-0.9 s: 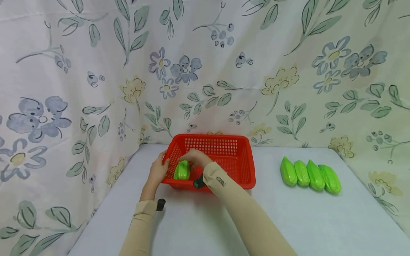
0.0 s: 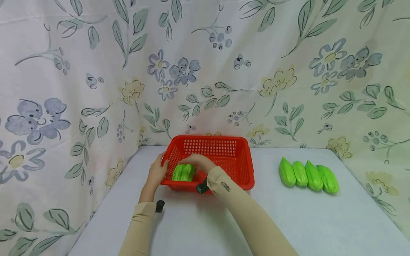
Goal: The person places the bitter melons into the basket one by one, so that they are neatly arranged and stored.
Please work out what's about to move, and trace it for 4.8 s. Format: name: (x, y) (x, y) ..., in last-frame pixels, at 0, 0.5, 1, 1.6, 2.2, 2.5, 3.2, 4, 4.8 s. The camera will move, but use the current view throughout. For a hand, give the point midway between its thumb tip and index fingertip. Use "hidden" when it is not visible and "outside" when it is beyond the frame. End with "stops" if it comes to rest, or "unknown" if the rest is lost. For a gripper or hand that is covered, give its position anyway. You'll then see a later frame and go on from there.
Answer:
right hand: (180, 163) (181, 162) (182, 167) (185, 159) (196, 149) (201, 147) (216, 148) (244, 144) (273, 151)

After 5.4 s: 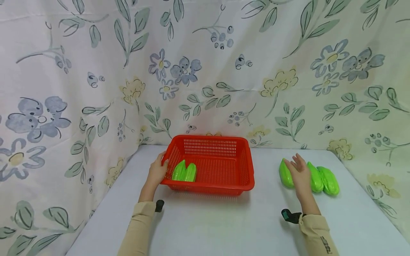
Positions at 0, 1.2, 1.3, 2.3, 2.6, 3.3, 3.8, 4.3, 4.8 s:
green bitter melon: (286, 174) (279, 172) (278, 172) (275, 170) (274, 168) (273, 161) (272, 155) (268, 152) (263, 149)
right hand: (294, 157) (285, 163) (283, 164) (279, 166) unknown

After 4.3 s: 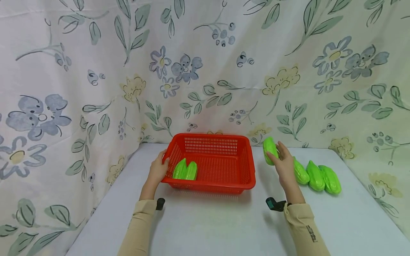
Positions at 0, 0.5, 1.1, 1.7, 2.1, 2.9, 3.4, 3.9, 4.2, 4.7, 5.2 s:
green bitter melon: (269, 151) (264, 147) (255, 144) (245, 143) (237, 143) (218, 145) (208, 150) (201, 158) (201, 164) (202, 166) (203, 167)

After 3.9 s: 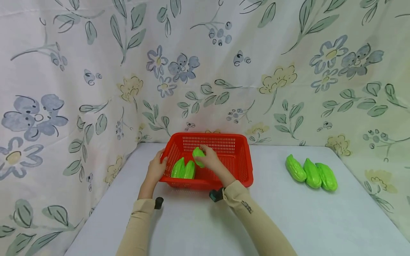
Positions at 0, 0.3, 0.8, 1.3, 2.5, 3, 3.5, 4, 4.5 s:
green bitter melon: (199, 157) (199, 163) (200, 165) (201, 166) (201, 170) stops
right hand: (197, 151) (194, 157) (195, 159) (195, 161) (196, 163) (200, 164) (208, 158) (217, 152) (227, 148)

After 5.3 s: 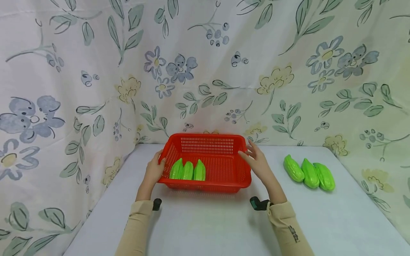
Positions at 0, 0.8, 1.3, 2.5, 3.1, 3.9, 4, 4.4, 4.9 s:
green bitter melon: (293, 169) (293, 169) hidden hidden (289, 167) (287, 167) (287, 166) (288, 162) (287, 157)
right hand: (244, 146) (265, 149) (279, 153) unknown

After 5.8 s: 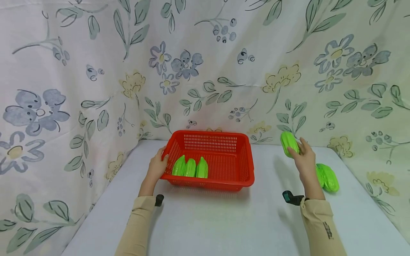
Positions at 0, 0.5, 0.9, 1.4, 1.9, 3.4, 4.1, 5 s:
green bitter melon: (286, 144) (283, 137) (274, 132) (260, 130) (244, 130) (217, 152) (214, 160) (213, 167)

